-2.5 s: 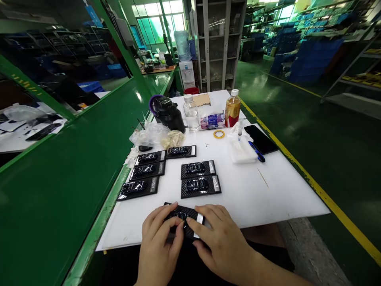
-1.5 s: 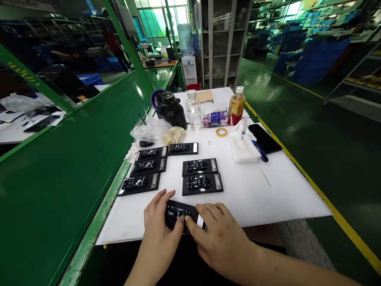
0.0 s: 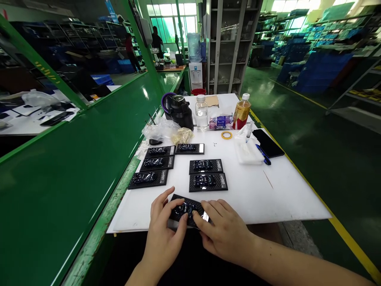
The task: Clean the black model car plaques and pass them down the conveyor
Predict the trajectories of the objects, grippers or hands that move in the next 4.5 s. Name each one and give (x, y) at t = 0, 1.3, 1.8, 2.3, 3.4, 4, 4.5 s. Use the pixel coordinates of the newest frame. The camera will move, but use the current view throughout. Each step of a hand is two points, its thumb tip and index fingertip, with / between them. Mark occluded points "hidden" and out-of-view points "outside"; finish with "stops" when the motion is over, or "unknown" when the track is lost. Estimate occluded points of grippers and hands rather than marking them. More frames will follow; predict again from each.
right hand: (203, 231)/(193, 214) (214, 146)/(217, 145) (211, 146)/(211, 151) (208, 157)/(211, 160) (209, 161)/(207, 163) stops

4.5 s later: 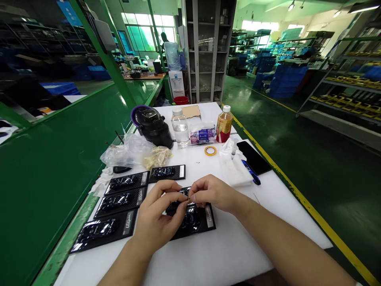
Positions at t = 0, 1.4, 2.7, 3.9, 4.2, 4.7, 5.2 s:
black model car plaque: (193, 220) (179, 241) (174, 247) (170, 247) (170, 247) (169, 248) (174, 249)
tiny model car part: (189, 199) (141, 261) hidden hidden hidden hidden hidden
left hand: (180, 200)/(185, 199) (131, 269)/(137, 262) (167, 245)/(162, 232) (162, 244)/(160, 231) (161, 242)/(160, 231) (159, 244)/(159, 236) (167, 245)/(166, 237)
right hand: (191, 200)/(191, 202) (200, 268)/(197, 241) (189, 274)/(174, 249) (192, 275)/(176, 253) (190, 275)/(176, 253) (190, 274)/(174, 251) (191, 279)/(176, 253)

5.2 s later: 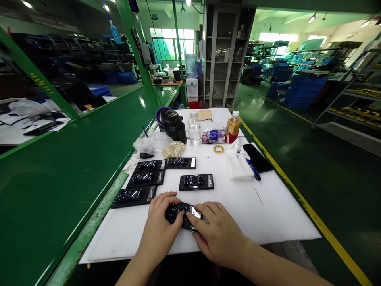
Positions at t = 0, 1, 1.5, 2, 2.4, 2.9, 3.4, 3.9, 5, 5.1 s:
tiny model car part: hidden hidden hidden (196, 171) (202, 166) (200, 166) (201, 170) (202, 171) (197, 163) hidden
left hand: (179, 210)/(179, 204) (168, 227)/(179, 199) unknown
right hand: (195, 234)/(186, 215) (204, 196)/(200, 188) (202, 156)/(205, 153) (198, 168)/(198, 172) (202, 167)/(203, 171) (201, 169)/(201, 171) (204, 173)/(202, 176) (202, 173)/(202, 176) (205, 180)/(202, 167) (206, 190)/(201, 166)

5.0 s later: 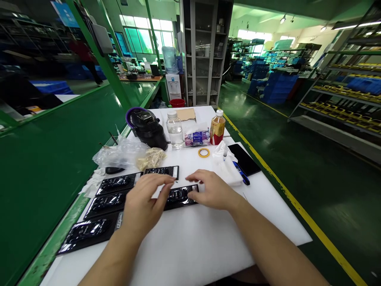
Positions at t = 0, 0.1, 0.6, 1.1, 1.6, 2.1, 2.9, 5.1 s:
black model car plaque: (179, 197) (177, 197) (169, 241) (173, 239) (172, 241) (170, 241) (168, 239) hidden
left hand: (169, 183)/(174, 183) (161, 183)/(165, 182) (160, 253)/(163, 252) (165, 247)/(170, 244) (164, 238)/(163, 235) (165, 236)/(163, 227) (150, 244)/(152, 238) outside
right hand: (188, 198)/(184, 182) (190, 209)/(184, 180) (177, 279)/(175, 236) (180, 276)/(171, 245) (180, 272)/(170, 243) (182, 276)/(173, 245) (182, 273)/(171, 244) (172, 206)/(183, 217)

